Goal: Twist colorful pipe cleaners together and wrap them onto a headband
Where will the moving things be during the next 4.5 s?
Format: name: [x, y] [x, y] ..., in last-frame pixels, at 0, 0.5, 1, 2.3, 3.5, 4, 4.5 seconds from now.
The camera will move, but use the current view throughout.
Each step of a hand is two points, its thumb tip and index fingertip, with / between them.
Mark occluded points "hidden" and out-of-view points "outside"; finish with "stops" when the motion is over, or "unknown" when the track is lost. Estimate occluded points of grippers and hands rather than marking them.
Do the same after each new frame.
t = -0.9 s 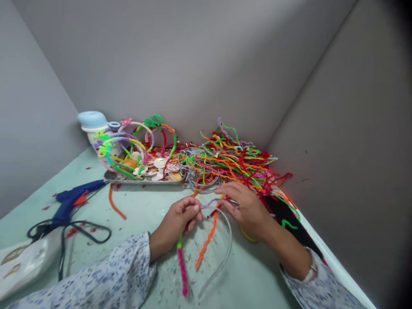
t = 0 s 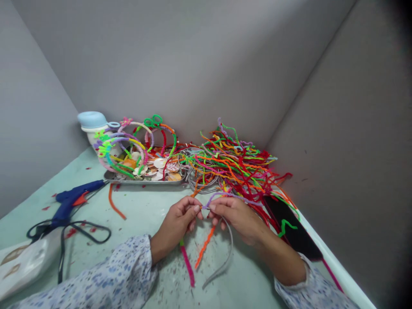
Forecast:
gray headband partly wrapped in pink and green: [229, 228] [230, 230] [229, 239] [232, 248] [231, 245] [228, 241] [231, 260]
purple pipe cleaner: [230, 195] [238, 194] [247, 207] [252, 217] [245, 243] [242, 265] [241, 262]
left hand: [202, 205]/[201, 208] [203, 206]/[201, 209] [204, 208]/[202, 211] [206, 211]/[204, 216] [207, 216]/[205, 222] stops
right hand: [209, 206]/[209, 215] [211, 210]/[208, 214] [214, 211]/[210, 218] [213, 215]/[207, 217] [208, 216]/[213, 220] [209, 219]/[210, 225] [211, 218]/[211, 224]

